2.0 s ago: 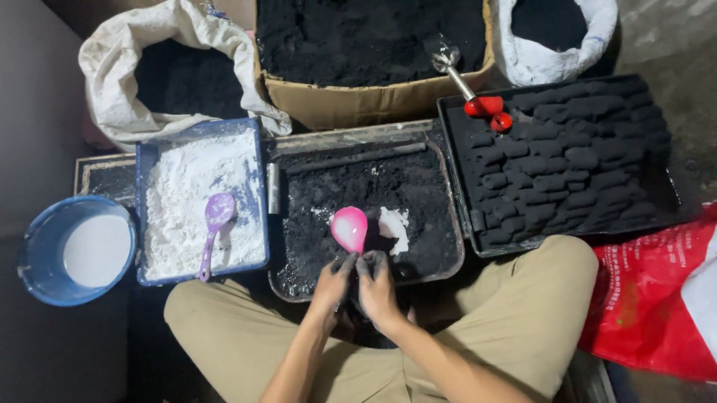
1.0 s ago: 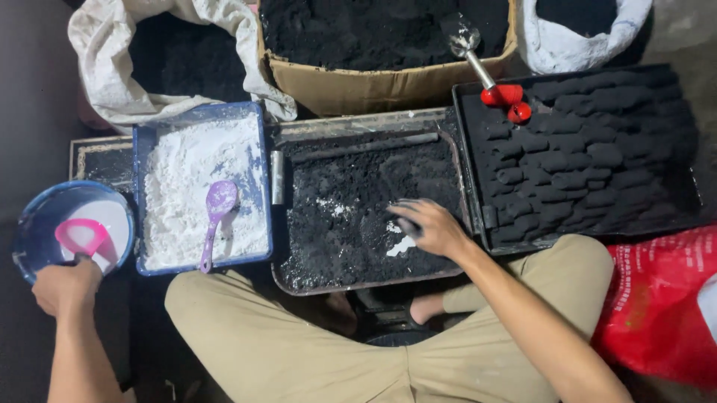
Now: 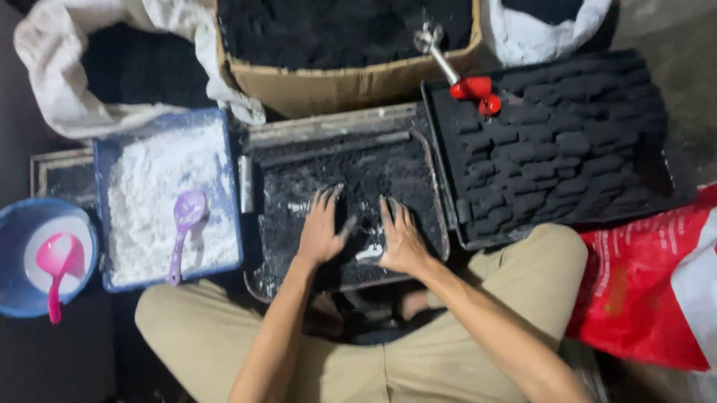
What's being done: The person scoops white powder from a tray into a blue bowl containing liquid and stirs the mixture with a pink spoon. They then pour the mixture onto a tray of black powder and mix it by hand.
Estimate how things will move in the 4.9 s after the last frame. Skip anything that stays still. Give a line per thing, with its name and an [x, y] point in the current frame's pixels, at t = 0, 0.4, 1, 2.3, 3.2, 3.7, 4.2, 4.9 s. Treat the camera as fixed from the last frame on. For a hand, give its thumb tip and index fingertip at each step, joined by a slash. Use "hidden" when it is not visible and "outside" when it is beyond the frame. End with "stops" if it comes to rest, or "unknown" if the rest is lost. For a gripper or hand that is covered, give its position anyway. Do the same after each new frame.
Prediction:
left hand: [356, 217]/[340, 188] [361, 257]/[348, 192] [360, 257]/[353, 200] [356, 254]/[352, 199] [348, 259]/[345, 213] [351, 281]/[342, 217] [344, 272]/[339, 220] [353, 260]/[343, 226]
right hand: [361, 267]/[382, 200] [367, 284]/[375, 213] [365, 277]/[375, 213] [362, 264]/[378, 202] [352, 234]/[358, 201] [350, 251]/[358, 201] [345, 247]/[356, 209] [360, 268]/[351, 234]

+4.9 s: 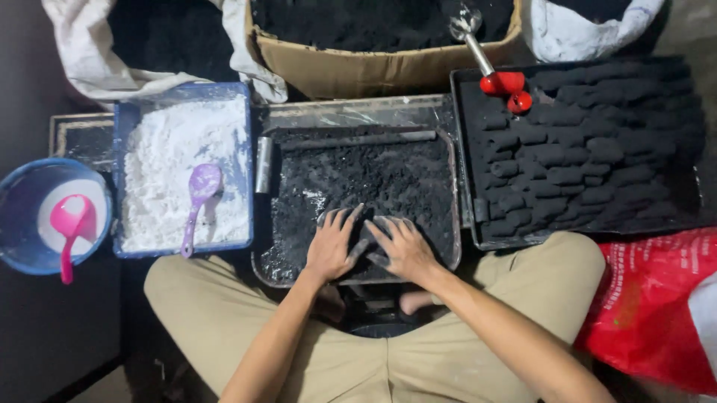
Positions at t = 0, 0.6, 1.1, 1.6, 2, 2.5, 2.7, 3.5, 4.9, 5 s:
left hand: [365, 252]/[358, 217] [355, 244]/[347, 220] [364, 246]/[361, 216] [346, 254]/[353, 215] [369, 264]/[358, 204] [361, 241]/[362, 203] [360, 234]/[362, 211] [350, 225]/[341, 217] [364, 208]/[359, 216] [367, 204]/[359, 210]
right hand: [371, 261]/[366, 226] [382, 245]/[386, 220] [379, 244]/[372, 224] [384, 257]/[392, 208] [386, 240]/[391, 206] [393, 240]/[389, 212] [400, 232]/[396, 212] [375, 217]/[380, 207] [403, 209]/[404, 200] [401, 204]/[402, 200]

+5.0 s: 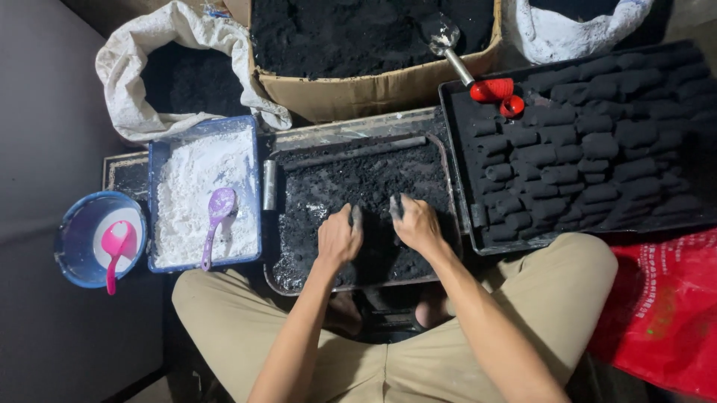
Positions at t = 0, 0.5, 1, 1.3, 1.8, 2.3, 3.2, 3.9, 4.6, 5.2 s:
left hand: [358, 210]/[354, 216] [371, 219]/[362, 189] [365, 265]/[345, 210] [345, 254]/[331, 209] [368, 261]/[356, 208] [352, 239]/[355, 208] [337, 221]/[334, 218] [370, 222]/[367, 202] [344, 210]/[338, 191] [347, 216]/[341, 190]
right hand: [394, 208]/[396, 204] [371, 263]/[382, 201] [368, 266]/[371, 215] [366, 253]/[367, 217] [381, 263]/[383, 212] [394, 226]/[387, 207] [386, 223]/[380, 210] [395, 208]/[401, 200] [380, 208]/[381, 199] [388, 203]/[388, 190]

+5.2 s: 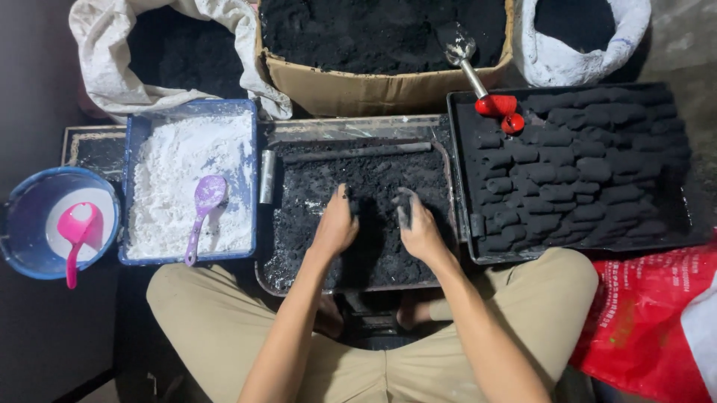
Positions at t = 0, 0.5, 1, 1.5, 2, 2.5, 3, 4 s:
left hand: [353, 216]/[348, 189] [356, 212]/[353, 191] [347, 209]/[350, 189] [359, 216]/[355, 200] [394, 244]/[360, 213] [365, 216]/[354, 216] [352, 227]/[349, 217] [356, 226]/[339, 195]
right hand: [401, 207]/[400, 194] [380, 203]/[396, 177] [379, 265]/[400, 202] [369, 239]/[362, 212] [376, 254]/[387, 207] [381, 242]/[380, 221] [384, 234]/[386, 215] [399, 211]/[404, 197]

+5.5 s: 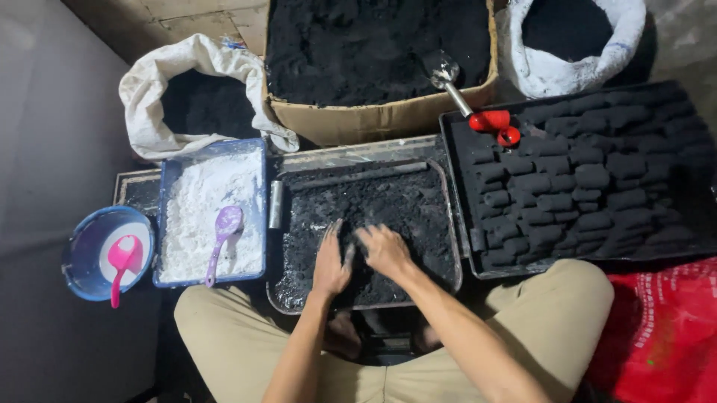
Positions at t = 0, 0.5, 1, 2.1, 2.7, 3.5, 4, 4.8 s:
left hand: [353, 247]/[342, 223] [388, 247]/[363, 215] [365, 294]/[340, 239] [372, 273]/[366, 214] [369, 258]/[362, 217] [358, 247]/[354, 213] [371, 255]/[354, 210] [356, 215]/[355, 215]
right hand: [367, 253]/[358, 233] [388, 268]/[380, 219] [363, 281]/[374, 218] [388, 248]/[384, 221] [402, 250]/[390, 229] [384, 223]/[391, 216] [403, 233]/[404, 211] [389, 246]/[397, 219]

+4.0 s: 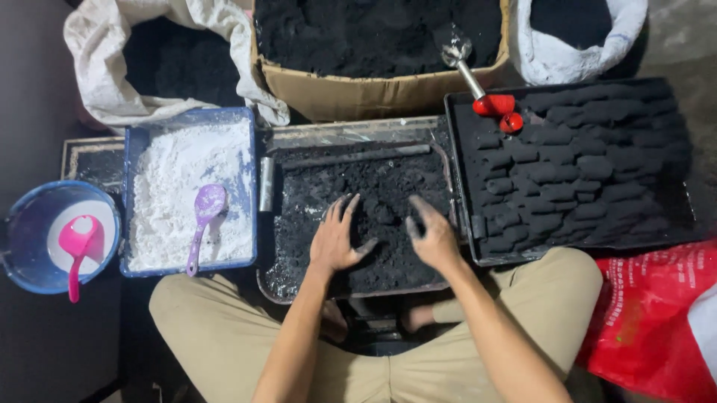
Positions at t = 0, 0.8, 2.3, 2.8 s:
left hand: [374, 244]/[357, 195] [356, 200]/[355, 200] [355, 208]/[363, 192] [315, 208]/[323, 196]
right hand: [410, 221]/[411, 197] [392, 234]/[402, 206] [392, 232]/[397, 215] [390, 231]/[396, 213]

